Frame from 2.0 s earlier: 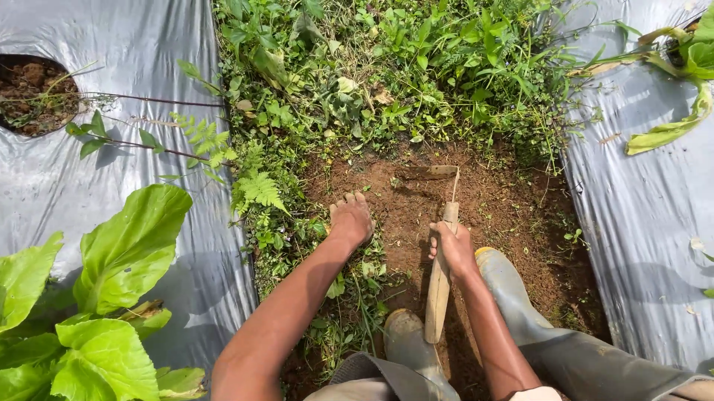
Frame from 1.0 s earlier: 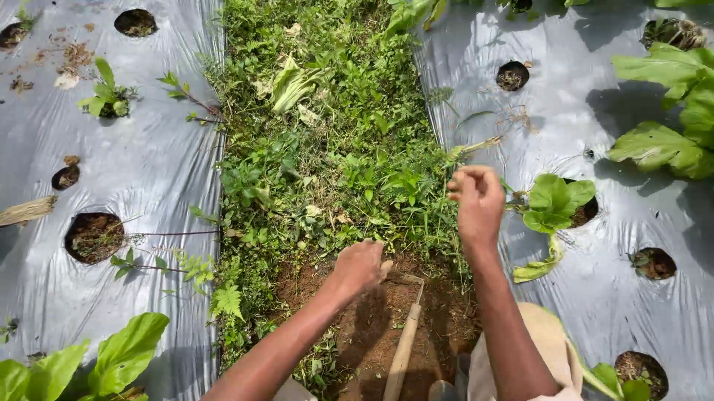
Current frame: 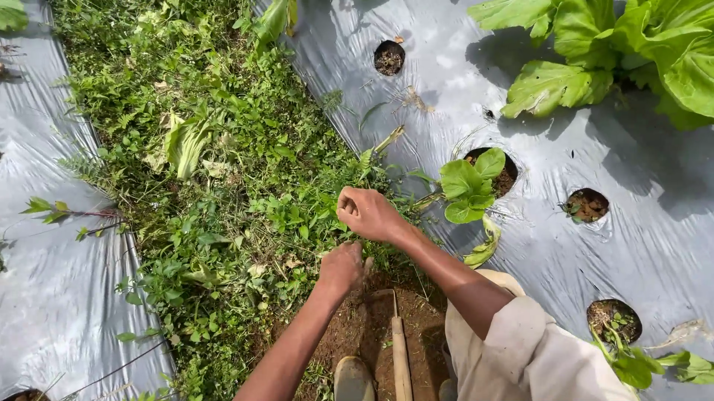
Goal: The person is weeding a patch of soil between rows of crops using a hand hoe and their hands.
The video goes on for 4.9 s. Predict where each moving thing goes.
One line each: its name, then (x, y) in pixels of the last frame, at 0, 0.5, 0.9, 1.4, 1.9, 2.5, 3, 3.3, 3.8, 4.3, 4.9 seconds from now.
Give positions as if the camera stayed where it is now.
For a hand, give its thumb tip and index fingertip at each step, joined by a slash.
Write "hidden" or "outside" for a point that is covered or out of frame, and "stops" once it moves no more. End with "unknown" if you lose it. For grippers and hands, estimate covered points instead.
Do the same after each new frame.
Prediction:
left hand: (366, 261)/(357, 257) (437, 207)/(435, 173) (468, 216)/(460, 179) (450, 217)/(454, 182) (438, 214)/(446, 193) (454, 196)/(449, 196) (454, 202)/(450, 190) (468, 207)/(460, 210) (464, 211)/(454, 210) (451, 210)/(445, 212) (449, 211)/(440, 217)
right hand: (338, 213)/(343, 211) (509, 196)/(506, 190) (475, 216)/(484, 211) (482, 209)/(482, 199) (486, 212)/(486, 201) (473, 194)/(482, 189) (478, 193)/(486, 195) (480, 193)/(487, 194) (484, 202)/(489, 198) (481, 207)/(484, 203) (480, 209)/(489, 211)

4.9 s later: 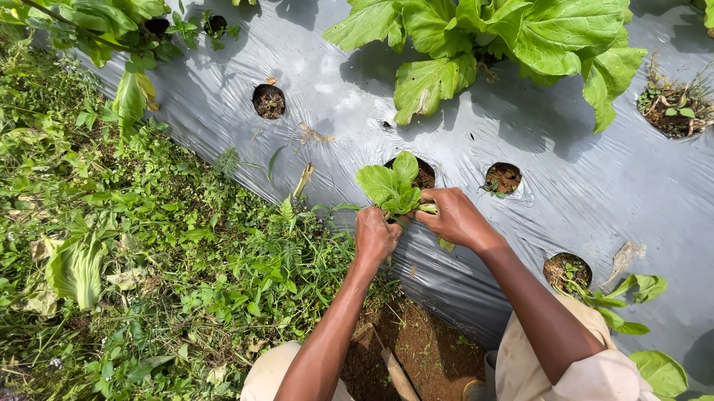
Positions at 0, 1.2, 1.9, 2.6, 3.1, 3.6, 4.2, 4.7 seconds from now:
left hand: (391, 226)/(385, 236) (393, 226)/(392, 231) (403, 225)/(398, 221) (409, 220)/(396, 226) (410, 227)/(403, 227) (399, 234)/(397, 226) (388, 302)/(390, 288) (390, 236)/(369, 236)
right hand: (418, 215)/(426, 215) (403, 240)/(399, 240) (401, 215)/(401, 211) (401, 222)/(400, 230) (411, 224)/(409, 225) (410, 244)/(435, 246) (424, 233)/(425, 199) (407, 205)/(419, 196)

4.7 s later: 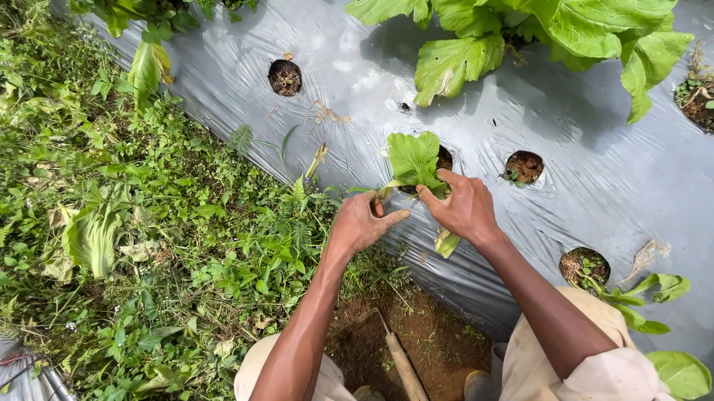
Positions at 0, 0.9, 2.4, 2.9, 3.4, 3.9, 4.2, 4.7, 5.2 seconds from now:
small bunch of pulled weeds: hidden hidden hidden (373, 189) (375, 214) (369, 208) hidden hidden hidden
left hand: (405, 220)/(383, 220) (421, 205)/(422, 196) (424, 197)/(425, 188) (379, 185)/(382, 174) (355, 205)/(367, 191) (348, 189)/(367, 206) (385, 174)/(396, 191) (402, 194)/(400, 173) (407, 182)/(404, 172)
right hand: (424, 191)/(437, 182) (441, 181)/(452, 197) (439, 188)/(450, 185) (463, 157)/(464, 155) (403, 227)/(386, 207) (406, 216)/(397, 209) (444, 169)/(440, 160) (424, 174)/(418, 172) (443, 150)/(439, 140)

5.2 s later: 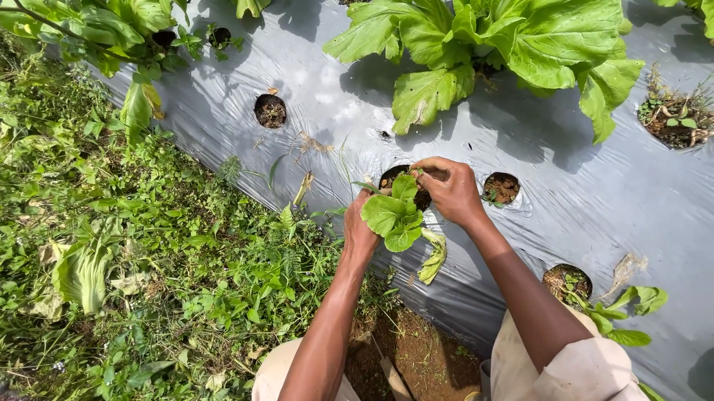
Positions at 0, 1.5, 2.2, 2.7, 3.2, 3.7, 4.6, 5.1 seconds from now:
small bunch of pulled weeds: hidden (364, 258) (452, 225) (446, 259) (427, 271) (374, 282) hidden hidden
left hand: (388, 207)/(385, 197) (350, 223)/(358, 234) (477, 218)/(475, 238) (457, 227)/(465, 239) (428, 231)/(440, 251) (379, 291)/(373, 295) (291, 228)/(282, 212) (306, 194)/(292, 182)
right hand: (419, 176)/(415, 167) (366, 263)/(352, 254) (486, 202)/(482, 199) (501, 180)/(499, 171) (435, 253)/(433, 248) (372, 293)/(383, 295) (350, 378)/(353, 360) unknown

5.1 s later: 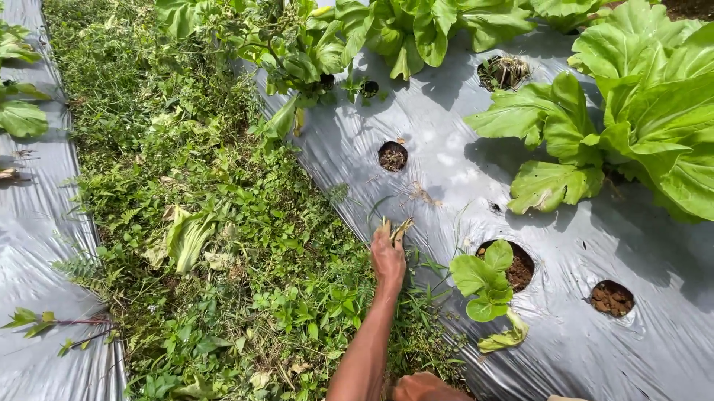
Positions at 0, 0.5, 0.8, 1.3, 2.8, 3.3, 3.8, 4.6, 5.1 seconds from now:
hand hoe with wooden handle: outside outside outside outside outside outside (421, 393) outside outside
dried yellowish plant stalk: (397, 229) (398, 240) (379, 274) (411, 287) hidden hidden hidden hidden hidden
left hand: (396, 236)/(386, 221) (392, 254)/(393, 240) (374, 288)/(378, 271) (409, 297)/(402, 279) outside outside (392, 393)/(389, 390) (413, 358)/(423, 344) (407, 355)/(407, 343)

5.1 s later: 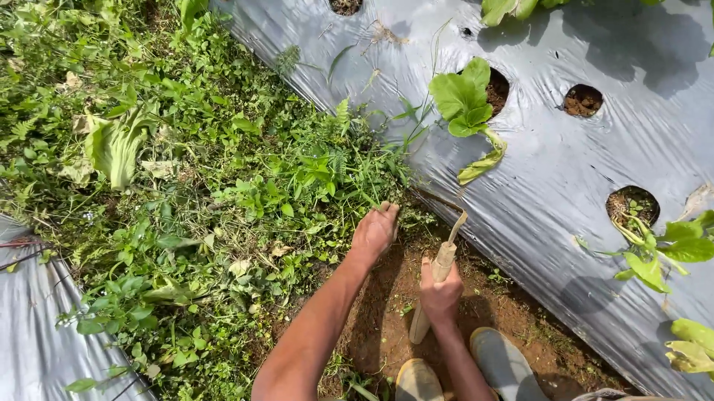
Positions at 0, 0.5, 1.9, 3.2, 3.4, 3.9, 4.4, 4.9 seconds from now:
hand hoe with wooden handle: (438, 273) (433, 275) (447, 285) (434, 273) (433, 284) (434, 277) (426, 274) (421, 279)
left hand: (395, 214)/(392, 209) (395, 237)/(387, 217) (394, 219)/(400, 217) (386, 226)/(388, 232) (387, 228)/(388, 238) (370, 214)/(374, 224) (385, 231)/(389, 216) (426, 203)/(420, 185)
right hand: (427, 267)/(428, 271) (426, 269)/(426, 272) (433, 281)/(444, 273) (425, 270)/(428, 267) (419, 279)/(436, 265) (427, 281)/(428, 272) (416, 265)/(417, 266) (411, 270)/(410, 273)

